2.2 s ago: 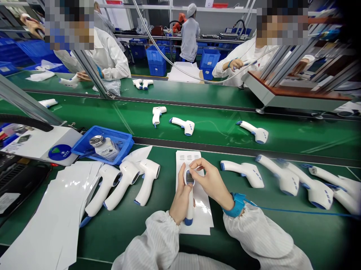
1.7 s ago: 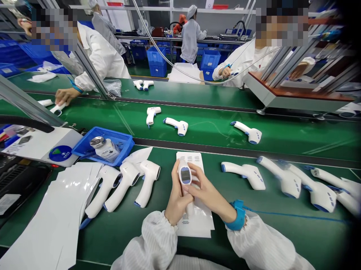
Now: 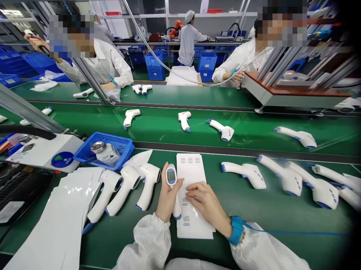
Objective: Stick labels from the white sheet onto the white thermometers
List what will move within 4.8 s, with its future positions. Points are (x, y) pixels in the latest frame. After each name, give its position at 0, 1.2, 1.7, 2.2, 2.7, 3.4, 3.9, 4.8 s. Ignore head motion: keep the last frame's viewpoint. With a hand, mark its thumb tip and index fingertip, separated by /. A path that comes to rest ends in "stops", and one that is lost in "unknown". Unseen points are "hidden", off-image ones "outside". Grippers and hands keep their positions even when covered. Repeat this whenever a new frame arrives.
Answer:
white thermometer: (173, 187) (190, 201) (190, 200) (190, 200) (189, 199) (187, 192) (184, 199) (182, 130)
left hand: (180, 177)/(167, 163) (199, 195)/(187, 170) (198, 199)/(187, 170) (192, 192)/(186, 173) (192, 193)/(186, 174) (187, 179)/(185, 169) (186, 177)/(184, 169) (185, 185)/(167, 163)
right hand: (188, 197)/(185, 199) (195, 182)/(197, 185) (195, 181)/(195, 184) (195, 181)/(195, 184) (195, 181)/(195, 184) (194, 180)/(196, 183) (194, 177)/(198, 177) (190, 141)/(192, 133)

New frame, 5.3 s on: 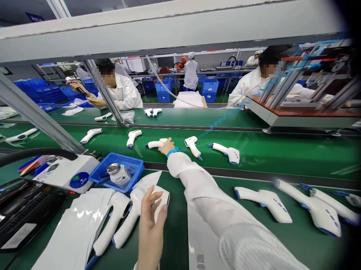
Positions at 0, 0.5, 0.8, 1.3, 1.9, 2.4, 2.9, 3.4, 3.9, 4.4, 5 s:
white thermometer: (159, 144) (187, 199) (191, 217) (204, 227) (191, 222) (191, 237) (192, 237) (192, 235) (207, 222) (208, 220) (207, 219)
white thermometer: (227, 152) (217, 150) (221, 153) (248, 202) (270, 203) stops
left hand: (162, 201)/(153, 187) (196, 199)/(194, 181) (194, 205)/(174, 182) (200, 215)/(179, 189) (195, 210)/(180, 191) (198, 230)/(188, 208) (199, 228)/(190, 206) (199, 227)/(190, 206) (214, 221)/(201, 195) unknown
right hand: (159, 150)/(167, 139) (206, 153)/(214, 143) (224, 163)/(231, 155) (257, 213)/(268, 201) (250, 218)/(252, 210) (207, 253)/(202, 254) (204, 251)/(200, 254) outside (211, 213)/(210, 216) (207, 204)/(207, 207) (207, 203)/(208, 207)

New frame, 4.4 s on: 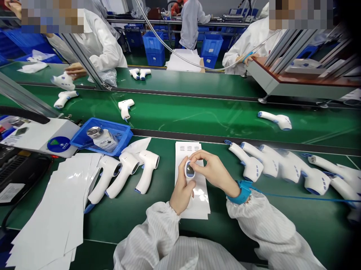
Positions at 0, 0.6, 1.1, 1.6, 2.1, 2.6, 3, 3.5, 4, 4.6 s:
white thermometer: (190, 173) (191, 170) (188, 169) (188, 169) (187, 166) (184, 169) (184, 172) (177, 129) (172, 96) (172, 96)
white thermometer: (278, 119) (278, 119) (278, 119) (278, 119) (278, 119) (278, 119) (278, 119) (278, 119) (215, 111) (174, 177)
right hand: (192, 163)/(192, 166) (192, 163)/(193, 165) (192, 163)/(192, 165) (191, 161)/(191, 162) (193, 162)/(194, 164) (193, 167)/(198, 162) (186, 170)/(183, 157) (178, 145)/(180, 143) (215, 115)/(218, 110) (187, 202)/(182, 178)

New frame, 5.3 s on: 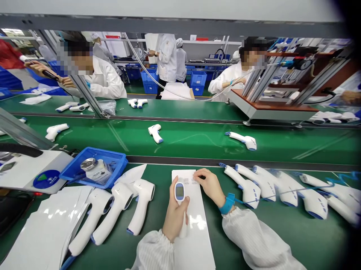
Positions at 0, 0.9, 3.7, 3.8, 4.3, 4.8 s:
right hand: (195, 177)/(193, 178) (194, 176)/(194, 178) (185, 186)/(184, 185) (182, 192)/(180, 183) (181, 190)/(179, 184) (180, 193)/(176, 179)

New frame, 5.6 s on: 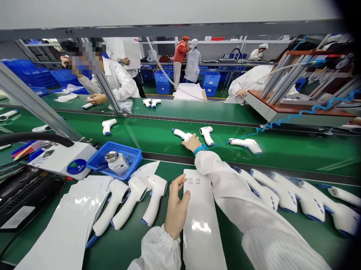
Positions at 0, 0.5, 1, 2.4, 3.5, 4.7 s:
white thermometer: (184, 136) (194, 203) hidden (196, 200) (196, 202) (193, 199)
left hand: (185, 191)/(185, 177) (202, 199)/(186, 178) unknown
right hand: (185, 142)/(193, 136) (201, 191)/(192, 178) (201, 178)/(199, 179) (198, 185)/(199, 188) (197, 184)/(197, 186) (196, 182)/(191, 179)

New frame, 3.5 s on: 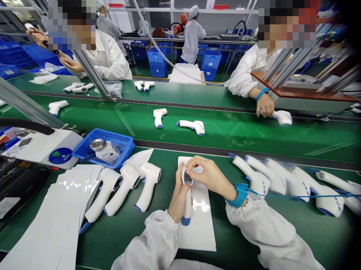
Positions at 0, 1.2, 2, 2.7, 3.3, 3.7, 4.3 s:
white thermometer: (187, 191) (184, 188) (181, 188) (180, 174) (185, 116) stops
white thermometer: (192, 125) (192, 125) (192, 125) (192, 125) (143, 121) (168, 160) (170, 167)
left hand: (188, 180)/(180, 165) (182, 173)/(179, 164) (183, 175)/(176, 163) (190, 188)/(169, 157) (180, 183)/(181, 174) (161, 172)/(148, 151) (179, 165)/(167, 149)
right hand: (190, 171)/(189, 173) (189, 169)/(183, 166) (187, 170)/(191, 165) (184, 177)/(182, 165) (147, 125)/(154, 119) (178, 153)/(169, 142) (187, 163)/(183, 166)

